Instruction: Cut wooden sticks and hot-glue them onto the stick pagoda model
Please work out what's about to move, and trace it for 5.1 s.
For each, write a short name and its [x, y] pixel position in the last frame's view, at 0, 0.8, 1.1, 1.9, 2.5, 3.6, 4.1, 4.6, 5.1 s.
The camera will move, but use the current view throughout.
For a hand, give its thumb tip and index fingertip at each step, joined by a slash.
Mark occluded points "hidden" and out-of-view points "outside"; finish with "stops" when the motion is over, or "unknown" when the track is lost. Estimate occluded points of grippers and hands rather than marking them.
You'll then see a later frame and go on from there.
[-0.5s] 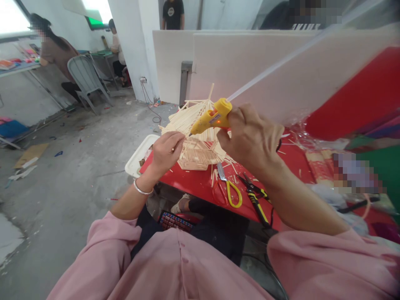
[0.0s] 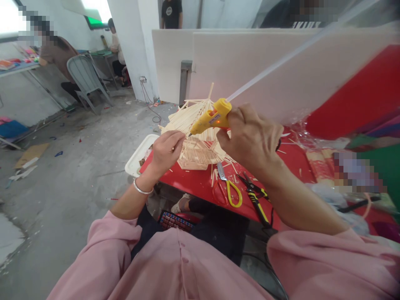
yellow hot glue gun: [214, 117] [216, 115] [216, 116] [221, 119] [217, 118] [217, 118] [225, 154] [257, 177] [254, 179]
right hand: [224, 129]/[225, 112] [224, 128]/[227, 111] [224, 128]/[227, 111] [223, 131]/[231, 117] [216, 130]/[227, 117] [216, 131]/[228, 117] [217, 159]/[227, 163] [252, 180]/[260, 192] [257, 170]/[255, 173]

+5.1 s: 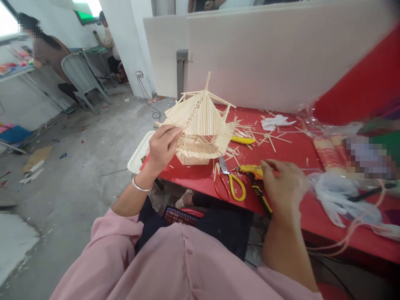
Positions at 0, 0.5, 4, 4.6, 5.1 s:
right hand: [259, 163]/[258, 165] [188, 135]/[188, 128] [184, 133]/[185, 130] stops

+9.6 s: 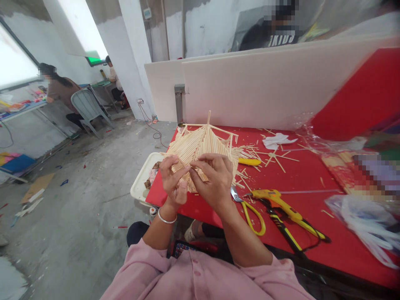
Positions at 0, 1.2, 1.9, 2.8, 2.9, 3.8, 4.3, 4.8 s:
left hand: [184, 182]/[190, 168] [184, 182]/[187, 165] [185, 181]/[187, 165] [185, 180]/[185, 163] [181, 182]/[181, 166] stops

